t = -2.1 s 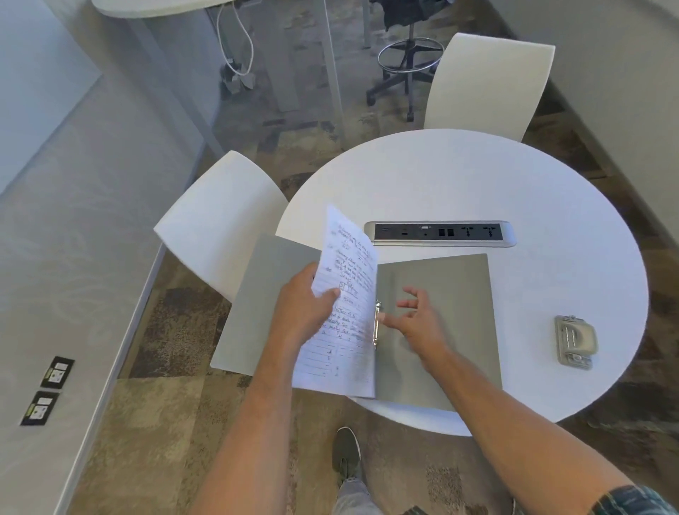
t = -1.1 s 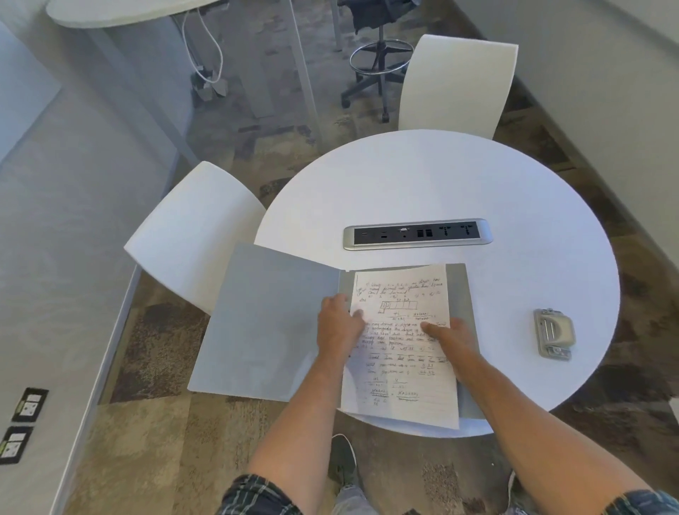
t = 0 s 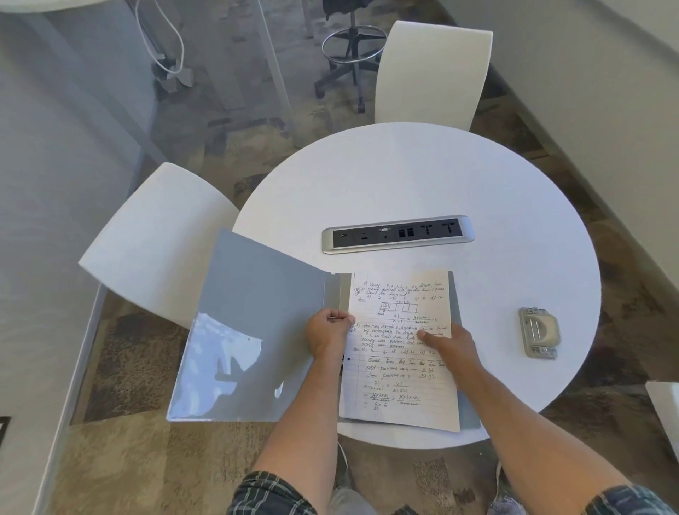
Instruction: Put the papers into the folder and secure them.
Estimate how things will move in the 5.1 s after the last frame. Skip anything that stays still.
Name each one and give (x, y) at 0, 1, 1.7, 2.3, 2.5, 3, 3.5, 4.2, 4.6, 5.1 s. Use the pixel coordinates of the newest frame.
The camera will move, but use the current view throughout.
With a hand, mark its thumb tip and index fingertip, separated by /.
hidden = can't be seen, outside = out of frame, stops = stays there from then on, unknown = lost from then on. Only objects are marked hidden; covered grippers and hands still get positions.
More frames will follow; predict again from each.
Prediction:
stack of handwritten papers: (400, 348) (398, 348) (401, 349) (403, 344) (403, 342) (401, 340) (402, 339) (403, 340) (408, 345) (414, 350)
left hand: (354, 321)/(349, 319) (353, 340)/(349, 333) (352, 360)/(346, 345) (353, 355)/(352, 350) (355, 355)/(353, 349) (351, 362)/(343, 350) (340, 367)/(336, 347) (358, 372)/(329, 341) (381, 391)/(347, 353) (403, 405)/(361, 359)
right hand: (418, 337)/(423, 326) (419, 334)/(425, 327) (420, 336)/(422, 325) (425, 336)/(429, 327) (433, 347)/(452, 323) (362, 372)/(358, 341) (361, 395)/(354, 349) (356, 394)/(352, 348) (430, 362)/(465, 349) (441, 378)/(468, 363)

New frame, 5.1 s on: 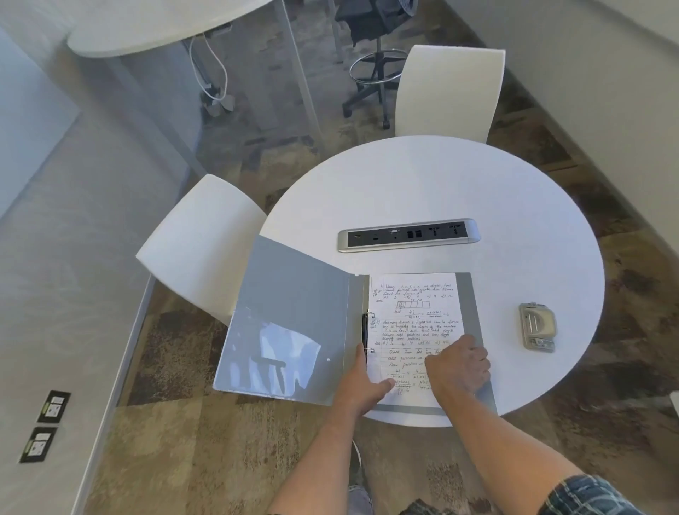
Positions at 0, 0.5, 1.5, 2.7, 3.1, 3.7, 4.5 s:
stack of handwritten papers: (415, 338) (415, 339) (398, 337) (361, 324) (330, 325) (328, 333) (390, 328)
left hand: (400, 383)/(366, 343) (398, 385)/(366, 344) (384, 351)/(376, 338) (342, 312)/(349, 319) (286, 304)/(291, 319) (295, 326)/(290, 327) (402, 298)/(391, 311)
right hand: (439, 364)/(465, 351) (440, 361)/(467, 353) (408, 330)/(421, 328) (361, 326)/(370, 309) (364, 377)/(363, 344) (360, 385)/(361, 354) (396, 298)/(385, 296)

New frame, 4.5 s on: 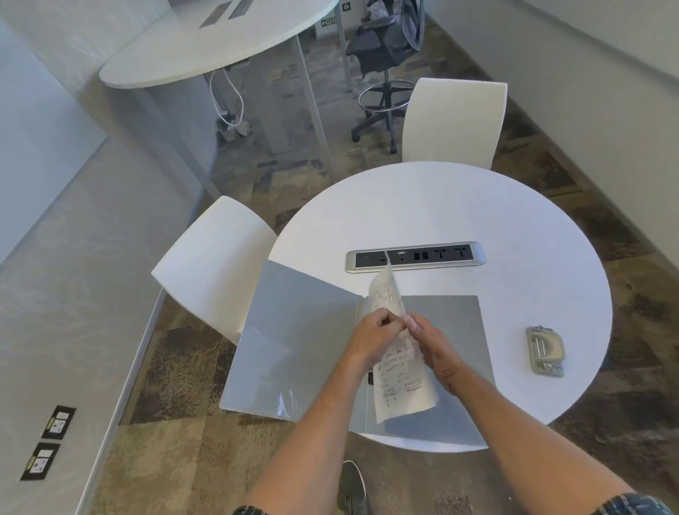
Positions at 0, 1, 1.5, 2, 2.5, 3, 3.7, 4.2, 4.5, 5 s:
stack of handwritten papers: (397, 348) (424, 353) stops
left hand: (409, 318)/(398, 331) (378, 370)/(381, 362) (386, 373)/(378, 366) (376, 376)/(378, 366) (375, 359)/(368, 360) (369, 353)/(369, 346) (384, 365)/(383, 361) (377, 369)/(378, 374) stops
right hand: (403, 319)/(393, 316) (459, 345)/(460, 343) (462, 363)/(480, 350) (405, 377)/(401, 341) (390, 400)/(383, 362) (390, 405)/(384, 360) (392, 411)/(387, 359) (387, 405)/(383, 360) (385, 380)/(391, 339) (376, 385)/(386, 329)

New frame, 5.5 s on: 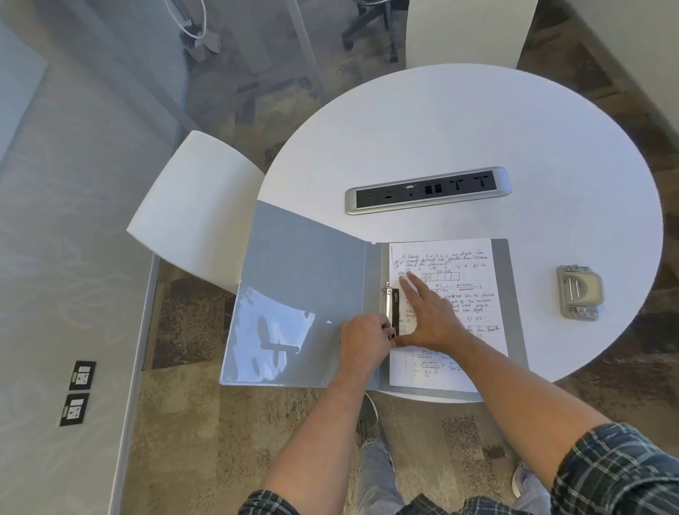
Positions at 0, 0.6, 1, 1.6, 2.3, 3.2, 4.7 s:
gray ring binder folder: (368, 309) (368, 309) (368, 309) (368, 309) (370, 316) (373, 324) (375, 318)
left hand: (391, 328)/(390, 333) (382, 336)/(391, 332) (386, 335)/(394, 339) (384, 338)/(394, 343) (391, 341)/(399, 343) (396, 347)/(403, 347) (401, 355)/(395, 321)
right hand: (387, 345)/(402, 276) (388, 337)/(399, 285) (393, 339)/(401, 289) (394, 336)/(403, 289) (395, 337)/(400, 288) (402, 343)/(398, 290) (442, 331)/(473, 295)

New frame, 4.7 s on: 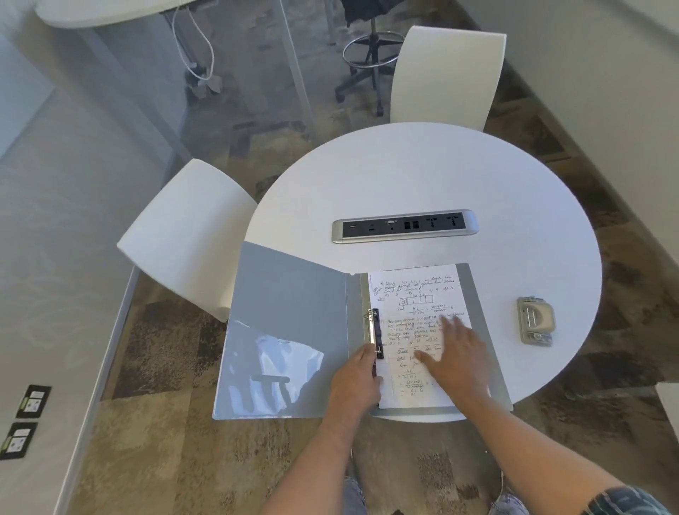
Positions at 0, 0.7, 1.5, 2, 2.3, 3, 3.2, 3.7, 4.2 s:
gray ring binder folder: (356, 338) (356, 338) (356, 338) (356, 338) (356, 338) (356, 338) (356, 338) (364, 336) (431, 329)
left hand: (379, 374)/(374, 342) (381, 376)/(375, 342) (374, 366)/(371, 345) (373, 364)/(377, 346) (375, 380)/(374, 345) (376, 375)/(374, 355) (347, 334)/(331, 300) (287, 299)/(288, 300) (416, 368)/(422, 325)
right hand: (417, 352)/(445, 320) (437, 333)/(476, 338) (454, 339)/(462, 347) (478, 343)/(475, 350) (430, 348)/(436, 337) (384, 411)/(386, 383) (396, 368)/(393, 343) (400, 344)/(398, 335) (478, 287)/(470, 309)

